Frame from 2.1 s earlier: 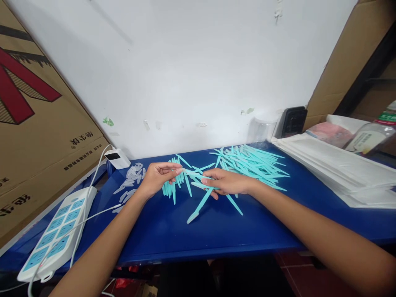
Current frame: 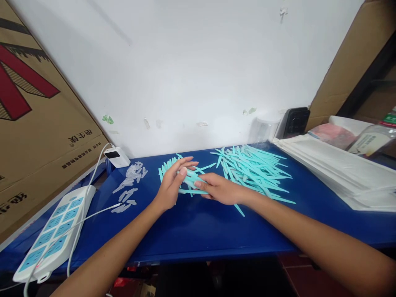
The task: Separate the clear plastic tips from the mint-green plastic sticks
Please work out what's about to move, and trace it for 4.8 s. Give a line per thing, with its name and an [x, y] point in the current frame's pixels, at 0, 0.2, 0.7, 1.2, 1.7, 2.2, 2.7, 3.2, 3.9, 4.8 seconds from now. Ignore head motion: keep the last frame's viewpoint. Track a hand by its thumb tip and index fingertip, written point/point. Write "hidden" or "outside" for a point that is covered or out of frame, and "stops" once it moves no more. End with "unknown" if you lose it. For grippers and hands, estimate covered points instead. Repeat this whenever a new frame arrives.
bunch of mint-green sticks: [194, 181] [193, 185] [194, 187] [202, 191] [196, 182] hidden hidden hidden hidden hidden
mint-green plastic stick: [238, 208] [238, 208] [238, 208] [238, 208] [238, 208] [238, 208] [229, 197] [229, 187] hidden hidden
left hand: [185, 167]/[192, 158] [193, 175]/[201, 166] [192, 173]/[202, 170] [201, 184]/[214, 178] [196, 180]/[201, 163] [184, 165]/[184, 159] [181, 165]/[182, 161] [181, 166]/[182, 161] [182, 167]/[183, 163] [183, 168]/[184, 164]
right hand: [194, 182]/[199, 193] [190, 193]/[192, 204] [191, 199]/[186, 193] [194, 201]/[192, 202] [197, 188]/[197, 189] [246, 152]/[253, 151] [219, 188]/[228, 187] [224, 180]/[229, 182] [232, 159]/[237, 159] [248, 174]/[240, 170]

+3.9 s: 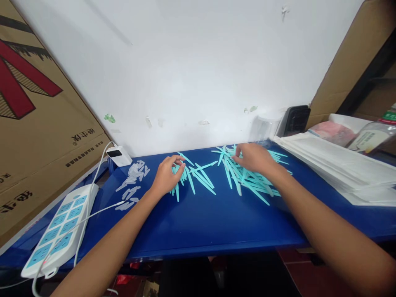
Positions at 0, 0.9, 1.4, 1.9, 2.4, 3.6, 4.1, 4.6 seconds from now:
left hand: [184, 165]/[185, 161] [185, 166]/[186, 162] [186, 166]/[186, 162] [185, 166]/[186, 162] [185, 166]/[186, 162] [179, 163]/[181, 159] [159, 159]/[158, 159] [189, 176]/[184, 181]
right hand: [234, 157]/[238, 157] [249, 172]/[242, 167] [241, 161]/[244, 159] [231, 174]/[226, 172] [226, 164]/[216, 158] [232, 166]/[224, 159] [200, 183]/[209, 173] [212, 170]/[207, 169]

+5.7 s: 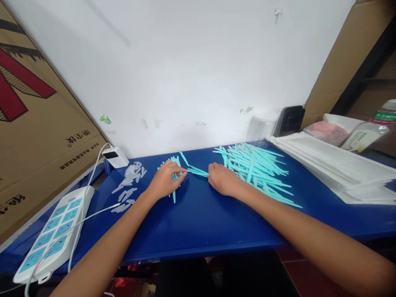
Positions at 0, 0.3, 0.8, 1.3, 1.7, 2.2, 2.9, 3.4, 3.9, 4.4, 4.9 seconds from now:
bunch of mint-green sticks: [200, 172] [203, 169] [204, 159] [204, 160] [203, 159] [203, 159] [201, 159] [200, 164] [199, 163] [203, 162] [203, 166]
clear plastic tip: hidden hidden hidden hidden [159, 164] [178, 165] [182, 165] [187, 171] [187, 171] [189, 172] [188, 180]
left hand: [186, 173]/[188, 174] [174, 165]/[177, 164] [139, 169]/[138, 170] [148, 173]/[144, 175] [162, 165]/[159, 167] [179, 167]/[179, 167] [180, 165]/[179, 170] [186, 172]/[184, 176] [186, 170]/[183, 175] [144, 166]/[141, 167] [148, 168]/[147, 168]
right hand: [211, 176]/[211, 175] [216, 175]/[215, 176] [212, 162]/[218, 166] [212, 163]/[218, 167] [211, 161]/[216, 166] [210, 160]/[214, 166] [210, 161]/[214, 167] [207, 164]/[212, 170] [206, 163]/[215, 171] [209, 160]/[214, 168] [206, 163]/[214, 170]

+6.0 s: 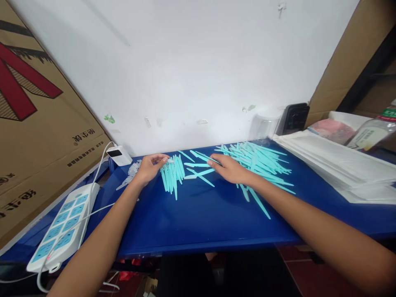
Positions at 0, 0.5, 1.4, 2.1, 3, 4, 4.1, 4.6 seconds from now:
bunch of mint-green sticks: [203, 165] [201, 164] [201, 164] [200, 167] [202, 163] [199, 171] stops
clear plastic tip: [189, 177] [188, 178] [189, 177] [187, 180] [189, 175] [186, 189] [185, 189] [186, 193]
clear plastic tip: [169, 159] [180, 164] [180, 164] [186, 168] [187, 162] [184, 176] [184, 176] [183, 179]
left hand: [170, 159]/[169, 158] [178, 162]/[177, 164] [178, 159]/[178, 163] [185, 164]/[184, 168] [144, 177]/[141, 176] [174, 160]/[174, 159] [174, 160]/[174, 160] [176, 160]/[175, 164]
right hand: [208, 161]/[216, 168] [206, 161]/[216, 168] [207, 160]/[216, 167] [205, 164]/[213, 170] [208, 159]/[216, 166] [204, 167]/[214, 174] [204, 167]/[213, 175] [202, 170]/[214, 176]

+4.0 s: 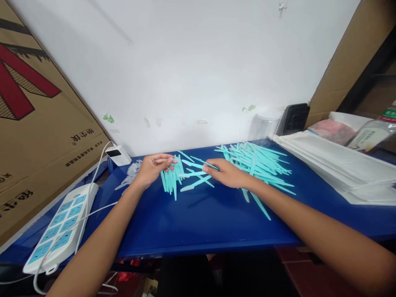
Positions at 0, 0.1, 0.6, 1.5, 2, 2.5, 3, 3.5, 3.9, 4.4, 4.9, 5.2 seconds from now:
bunch of mint-green sticks: [199, 172] [198, 172] [198, 174] [198, 169] [200, 169] [199, 170] [197, 177] [197, 179] [196, 179] [197, 179] [196, 181] [196, 175]
clear plastic tip: [185, 189] [185, 189] [185, 194] [184, 185] [186, 184] [185, 184] [183, 192] [183, 197] [183, 198] [182, 199] [179, 203] [181, 192]
clear plastic tip: [184, 176] [184, 176] [182, 180] [183, 172] [186, 171] [185, 173] [182, 181] [181, 187] [180, 188] [180, 189] [179, 191] hidden
clear plastic tip: [176, 160] [176, 160] [178, 164] [186, 159] [189, 158] [188, 159] [186, 169] [185, 175] [184, 176] [185, 177] hidden hidden
clear plastic tip: hidden hidden hidden hidden hidden hidden [177, 160] [183, 164] [184, 165] [186, 167] [190, 173] [190, 163]
left hand: [173, 160]/[174, 159] [173, 160]/[174, 160] [176, 160]/[175, 164] [152, 164]/[152, 164] [140, 176]/[138, 175] [157, 161]/[156, 163] [175, 163]/[175, 160] [180, 166]/[180, 162] [181, 167]/[180, 162] [181, 169]/[182, 164] [189, 176]/[189, 173] [184, 165]/[187, 159]
right hand: [204, 167]/[213, 174] [203, 168]/[213, 175] [202, 170]/[214, 176] [204, 166]/[216, 172] [205, 165]/[217, 170] [203, 166]/[216, 171] [201, 173]/[213, 179] [199, 179]/[213, 181] [199, 180]/[213, 182] [200, 179]/[213, 182] [197, 183]/[210, 185] [200, 173]/[211, 177]

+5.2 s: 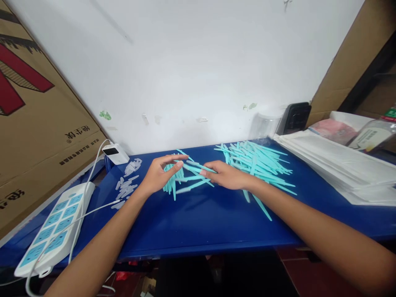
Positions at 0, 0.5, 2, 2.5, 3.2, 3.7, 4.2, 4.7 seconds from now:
bunch of mint-green sticks: [196, 175] [192, 176] [197, 180] [251, 141] hidden hidden hidden hidden
left hand: [184, 164]/[187, 158] [182, 161]/[190, 154] [191, 171]/[199, 160] [167, 155]/[167, 155] [143, 160]/[141, 162] [142, 167]/[136, 161] [146, 161]/[142, 160] [150, 161]/[147, 165]
right hand: [201, 173]/[211, 177] [194, 176]/[199, 187] [192, 188]/[194, 192] [249, 143]/[256, 146] [221, 153]/[223, 155] [204, 179]/[210, 180] [206, 178]/[212, 179] [208, 177]/[212, 177]

